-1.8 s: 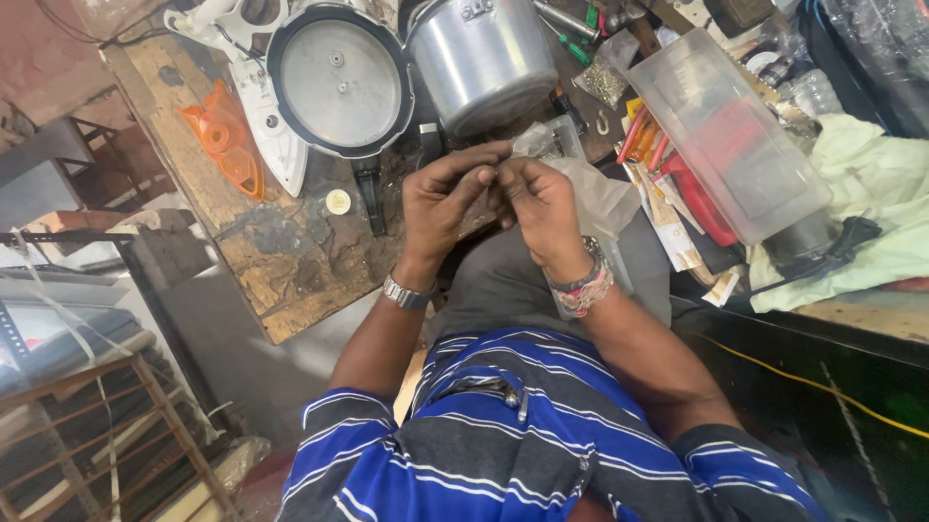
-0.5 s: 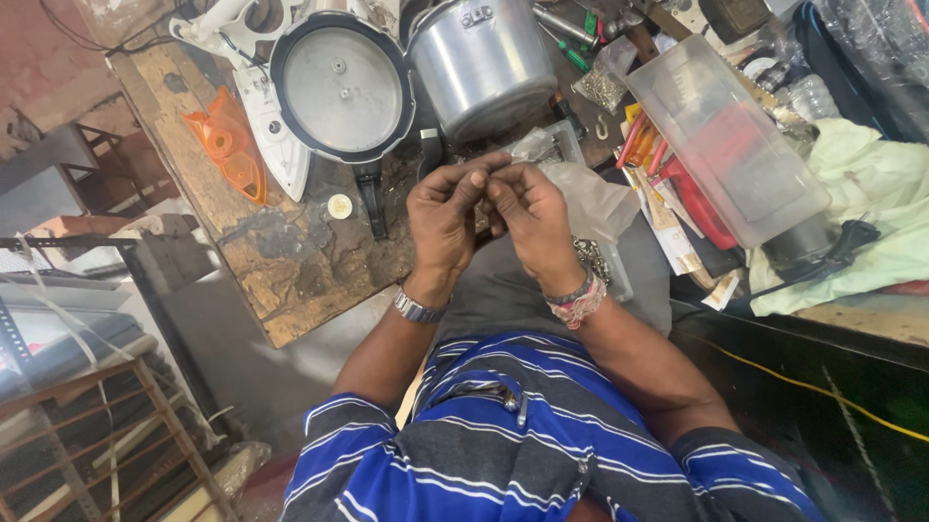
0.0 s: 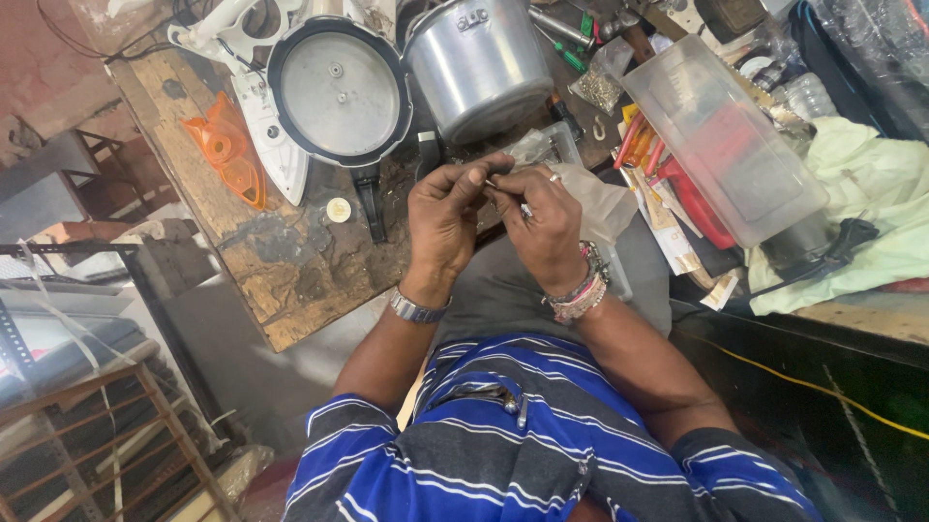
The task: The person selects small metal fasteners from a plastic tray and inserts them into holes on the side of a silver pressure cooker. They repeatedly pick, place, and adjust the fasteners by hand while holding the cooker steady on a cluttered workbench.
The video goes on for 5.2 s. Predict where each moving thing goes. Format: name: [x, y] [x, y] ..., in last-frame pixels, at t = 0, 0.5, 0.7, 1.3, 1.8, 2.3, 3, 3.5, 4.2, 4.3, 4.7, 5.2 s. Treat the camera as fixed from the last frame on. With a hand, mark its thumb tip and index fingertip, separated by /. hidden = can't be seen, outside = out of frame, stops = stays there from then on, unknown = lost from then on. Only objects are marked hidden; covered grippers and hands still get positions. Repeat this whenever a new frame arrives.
translucent plastic bag of screws: [598, 203] [598, 203] [598, 203] [598, 203] [598, 203] [582, 209] [576, 207] [580, 210] [563, 196] [565, 195] [587, 226] [581, 244]
small metal screw: [492, 181] [492, 181] [492, 181] [493, 180] [499, 180] [631, 239] hidden hidden hidden hidden hidden hidden
left hand: [477, 173]/[483, 174] [481, 182]/[487, 174] [482, 182]/[488, 175] [480, 189]/[488, 152] [486, 185]/[483, 136] [559, 229]/[540, 199] [537, 218]/[533, 208] [554, 214]/[543, 217] [551, 220]/[545, 214] [546, 220]/[537, 209] [523, 201]/[532, 203] [570, 205]/[549, 200]
right hand: [492, 188]/[502, 181] [490, 192]/[490, 188] [494, 191]/[497, 185] [509, 180]/[491, 199] [512, 183]/[496, 201] [634, 242]/[645, 235] [576, 285]/[578, 278] [604, 257]/[586, 237] [559, 229]/[560, 229] [556, 221]/[556, 219] [586, 245]/[594, 206] [591, 247]/[575, 231]

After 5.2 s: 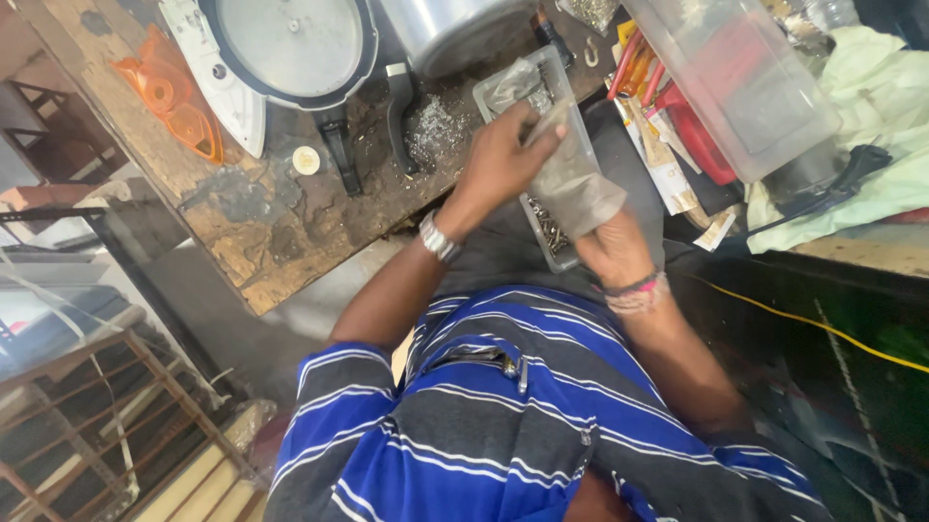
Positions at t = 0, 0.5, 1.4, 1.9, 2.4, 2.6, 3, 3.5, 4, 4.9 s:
translucent plastic bag of screws: [573, 174] [553, 135] [581, 157] [587, 161] [594, 161] [599, 163] [599, 168] [563, 186] [563, 186] [567, 176]
handful of metal screws: hidden hidden [585, 188] [591, 192] [606, 193] [609, 199] [617, 191] [590, 151] [585, 155] [592, 203]
long metal screw: hidden hidden hidden hidden hidden hidden hidden hidden [536, 122] [516, 130]
left hand: [562, 133]/[539, 129] [557, 165]/[556, 130] [568, 172]/[566, 158] [572, 175]/[569, 165] [570, 181]/[569, 167] [569, 181]/[571, 166] [562, 167]/[566, 157] [536, 156]/[548, 149] [517, 127]/[530, 134] [501, 131]/[517, 140]
right hand: [586, 181]/[569, 164] [573, 140]/[562, 126] [607, 174]/[591, 162] [620, 171]/[596, 162] [654, 175]/[624, 175] [656, 180]/[623, 176] [650, 156]/[631, 164] [619, 124]/[586, 103] [626, 129]/[582, 106] [607, 212]/[592, 180]

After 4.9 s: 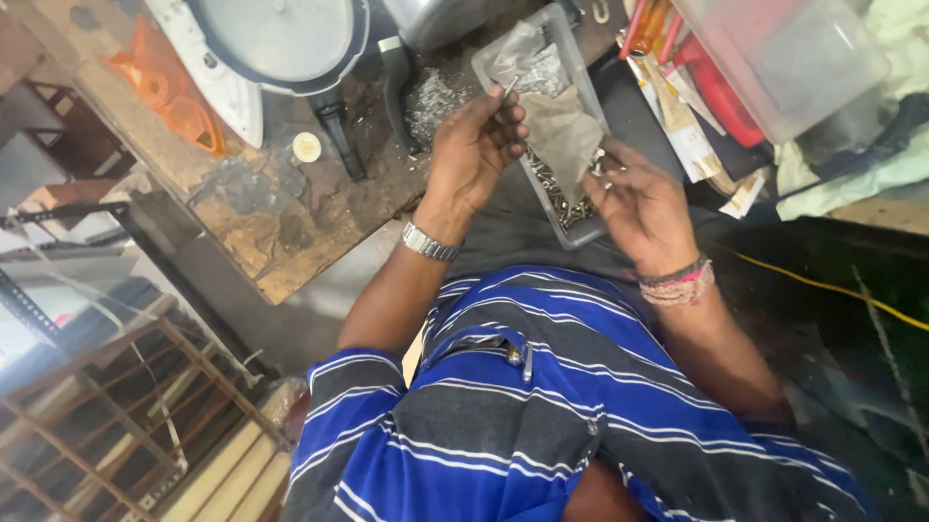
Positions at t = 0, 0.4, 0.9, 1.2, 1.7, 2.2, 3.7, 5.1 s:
black cooker handle: [395, 94] [395, 94] [395, 94] [395, 94] [395, 94] [395, 94] [414, 79] [483, 72]
translucent plastic bag of screws: [562, 138] [560, 150] [556, 146] [569, 145] [555, 196] [556, 178] [546, 167] [546, 167]
long metal screw: [508, 91] [504, 89] [502, 89] [491, 95] [499, 105] hidden [524, 68] hidden
left hand: [492, 94]/[510, 102] [487, 92]/[503, 99] [483, 100]/[494, 104] [474, 103]/[482, 107] [483, 110]/[491, 111] [502, 135]/[508, 137] [421, 88]/[399, 65] [500, 101]/[469, 50]
right hand: [614, 173]/[597, 139] [583, 199]/[585, 147] [572, 193]/[588, 163] [596, 174]/[605, 152] [570, 184]/[561, 164] [574, 166]/[560, 148] [530, 81]/[532, 61] [502, 52]/[503, 39]

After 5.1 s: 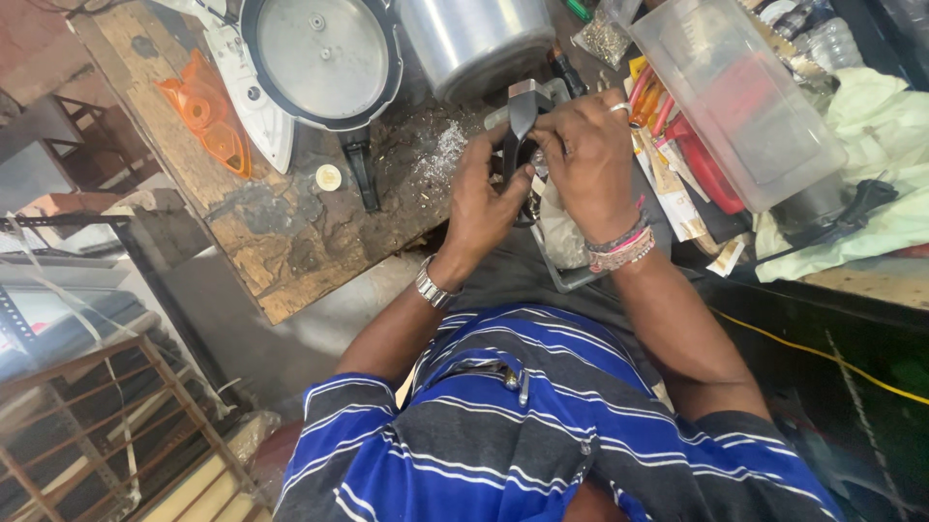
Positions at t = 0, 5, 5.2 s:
silver pressure cooker pot: [476, 32] [494, 14] [494, 14]
left hand: [527, 169]/[506, 124] [493, 1]/outside [491, 0]/outside

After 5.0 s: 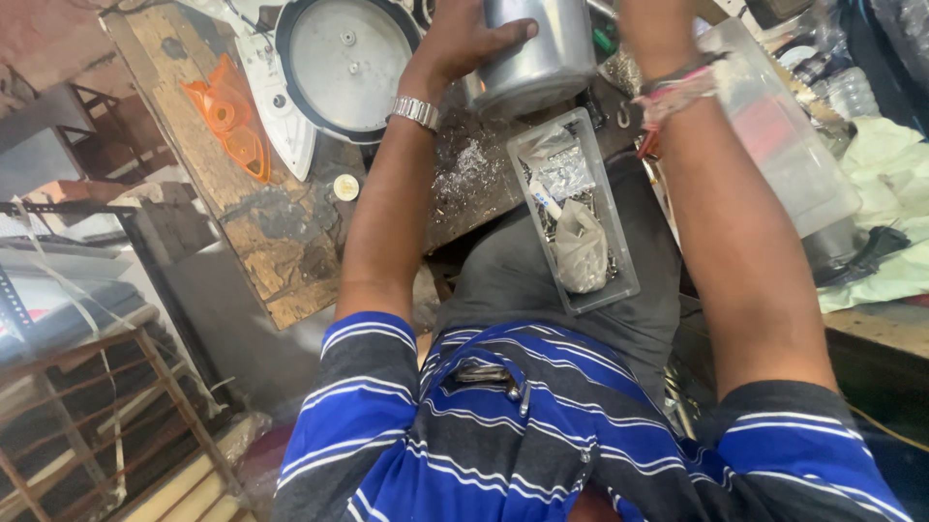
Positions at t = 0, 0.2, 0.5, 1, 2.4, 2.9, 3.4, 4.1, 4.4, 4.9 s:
black cooker handle: hidden hidden [624, 125] [562, 230] hidden hidden hidden [541, 127] [542, 98] [560, 82]
silver pressure cooker pot: [530, 46] [530, 46] [528, 47] [528, 47] [524, 33] stops
long metal screw: hidden hidden hidden hidden hidden hidden hidden [581, 51] [554, 76] hidden
left hand: [529, 35]/outside [527, 34]/outside [553, 160]/[538, 92] [554, 255]/[571, 232] [550, 127]/[536, 29] [549, 129]/[534, 31] [548, 128]/[536, 28] [525, 116]/[512, 52] [526, 129]/[519, 66] [542, 131]/[519, 74]

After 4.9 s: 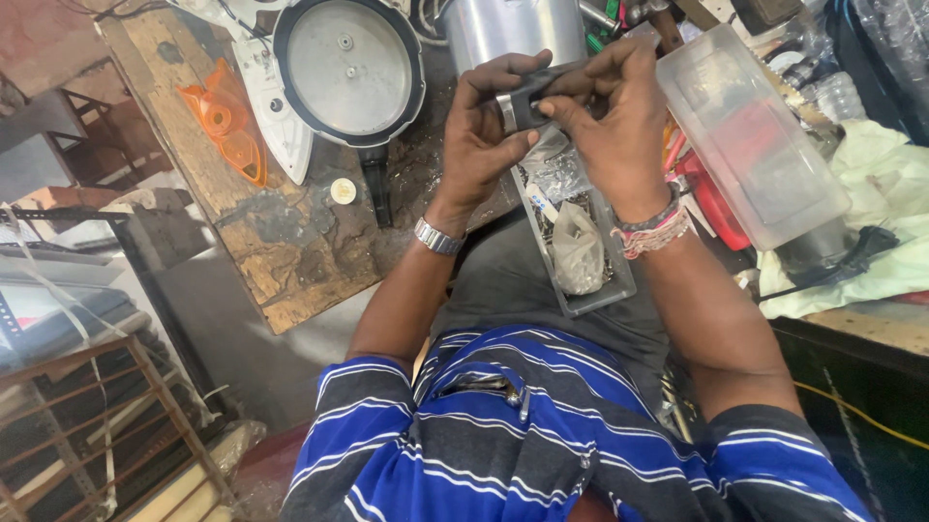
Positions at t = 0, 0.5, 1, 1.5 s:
black cooker handle: [559, 87] [576, 58] [607, 79] [583, 52]
left hand: [541, 137]/[518, 80] [546, 132]/[519, 95] [557, 138]/[520, 100] [566, 131]/[536, 112]
right hand: [549, 99]/[600, 73] [541, 130]/[559, 74] [556, 132]/[558, 101] [557, 128]/[560, 101]

